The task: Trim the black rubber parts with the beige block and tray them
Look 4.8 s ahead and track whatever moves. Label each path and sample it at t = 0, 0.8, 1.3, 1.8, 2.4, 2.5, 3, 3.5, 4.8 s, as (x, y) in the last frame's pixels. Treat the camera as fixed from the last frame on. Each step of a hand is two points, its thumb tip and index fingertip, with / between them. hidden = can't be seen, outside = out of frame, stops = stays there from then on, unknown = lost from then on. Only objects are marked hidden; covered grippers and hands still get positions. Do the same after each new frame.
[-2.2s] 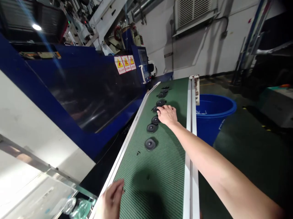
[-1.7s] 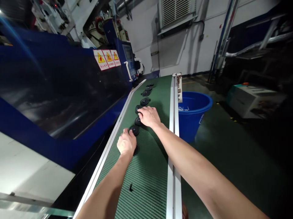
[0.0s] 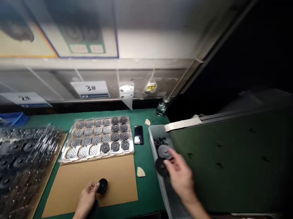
black rubber disc: (162, 167) (106, 181) stops
black rubber disc: (165, 152) (113, 168) stops
beige wedge-shaped block: (141, 173) (141, 173) (141, 173) (141, 173) (131, 187) (118, 205) outside outside outside
right hand: (168, 160)/(170, 149) (112, 191)/(113, 181) outside outside (128, 196)/(126, 190) outside/(113, 212) outside outside outside

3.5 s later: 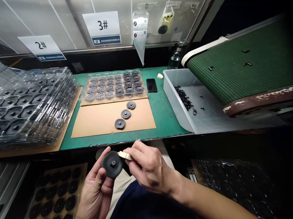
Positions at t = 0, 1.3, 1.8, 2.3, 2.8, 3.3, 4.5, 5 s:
black rubber disc: (112, 164) (118, 171) (117, 170) (115, 171) (108, 162) (115, 182) (115, 184) (108, 161)
beige wedge-shaped block: (125, 156) (126, 161) (122, 161) (122, 161) (120, 168) (117, 175) (113, 183) (113, 166)
left hand: (104, 165)/(106, 151) (105, 164)/(114, 153) (105, 165)/(112, 153) (103, 165)/(111, 154) (102, 167)/(100, 151) (109, 167)/(119, 169) (110, 167)/(118, 171) (110, 173)/(99, 154)
right hand: (132, 159)/(124, 158) (130, 167)/(127, 169) (127, 166)/(121, 167) (126, 166)/(124, 170) unknown

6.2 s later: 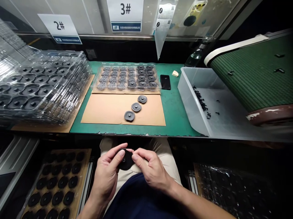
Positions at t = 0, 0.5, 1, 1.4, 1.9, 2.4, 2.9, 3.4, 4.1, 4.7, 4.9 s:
black rubber disc: (125, 159) (121, 161) (103, 169) outside outside hidden hidden hidden hidden hidden hidden
black rubber disc: (130, 116) (130, 116) (130, 116) (130, 116) (130, 116) (130, 116) (131, 117) (138, 154) (118, 161) (120, 164) (122, 165)
beige wedge-shaped block: hidden hidden (125, 165) (117, 171) (111, 176) (123, 165) (156, 164) (151, 158) (143, 149) (135, 155) (134, 156)
left hand: (124, 151)/(125, 144) (129, 154)/(124, 151) (94, 168)/(97, 168) outside outside (88, 165)/(91, 162) (134, 121)/(134, 109) (135, 142)/(137, 146) (113, 164)/(115, 147) (117, 170)/(116, 149) (117, 170)/(117, 149)
right hand: (132, 155)/(133, 165) (128, 160)/(130, 169) (120, 160)/(125, 157) (111, 167)/(118, 163) (106, 170)/(113, 168) (120, 158)/(123, 159) (155, 157)/(152, 159) (143, 157)/(141, 155) (141, 150)/(140, 137) (137, 162)/(137, 167) (137, 163)/(137, 168)

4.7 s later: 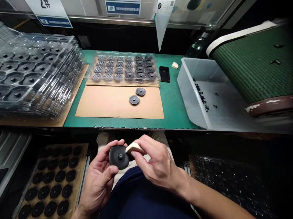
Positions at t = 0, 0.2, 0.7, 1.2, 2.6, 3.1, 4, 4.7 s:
black rubber disc: (119, 157) (121, 158) (120, 158) (121, 157) (120, 164) (120, 152) (119, 152) (115, 153)
beige wedge-shaped block: (134, 148) (134, 149) (135, 162) (132, 149) (125, 156) (126, 144) (126, 147) (124, 146)
left hand: (116, 164)/(115, 143) (116, 164)/(115, 143) (109, 153)/(116, 142) (111, 149)/(117, 143) (113, 151)/(125, 150) (112, 150)/(116, 141) (112, 152)/(115, 140) (109, 157)/(107, 141)
right hand: (136, 155)/(137, 160) (136, 156)/(136, 161) (135, 159)/(140, 165) (137, 155)/(141, 162) (132, 157)/(127, 157) (127, 152)/(128, 155) (128, 154)/(131, 156) (125, 149)/(131, 153)

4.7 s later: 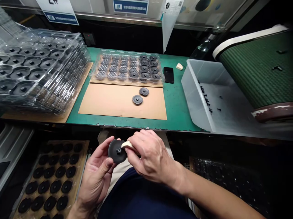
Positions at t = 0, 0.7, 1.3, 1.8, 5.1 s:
black rubber disc: (118, 151) (123, 158) (123, 154) (128, 154) hidden
beige wedge-shaped block: (128, 145) (137, 137) (136, 170) (141, 165) (166, 113)
left hand: (112, 155)/(110, 139) (116, 150)/(121, 140) (131, 153)/(125, 141) (127, 150)/(127, 138) (75, 40)/(74, 41)
right hand: (129, 148)/(135, 153) (139, 141)/(132, 135) (132, 153)/(130, 168) (135, 149)/(137, 163) (168, 111)/(167, 109)

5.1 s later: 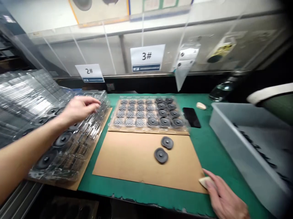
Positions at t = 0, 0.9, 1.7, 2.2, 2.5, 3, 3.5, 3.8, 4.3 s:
black rubber disc: (161, 156) outside outside outside outside outside outside outside outside
beige wedge-shaped block: (206, 182) hidden outside outside outside outside outside hidden outside
left hand: (101, 106)/(99, 105) outside/(184, 216) outside outside outside outside outside outside outside
right hand: (209, 182)/(205, 172) outside outside outside outside unknown

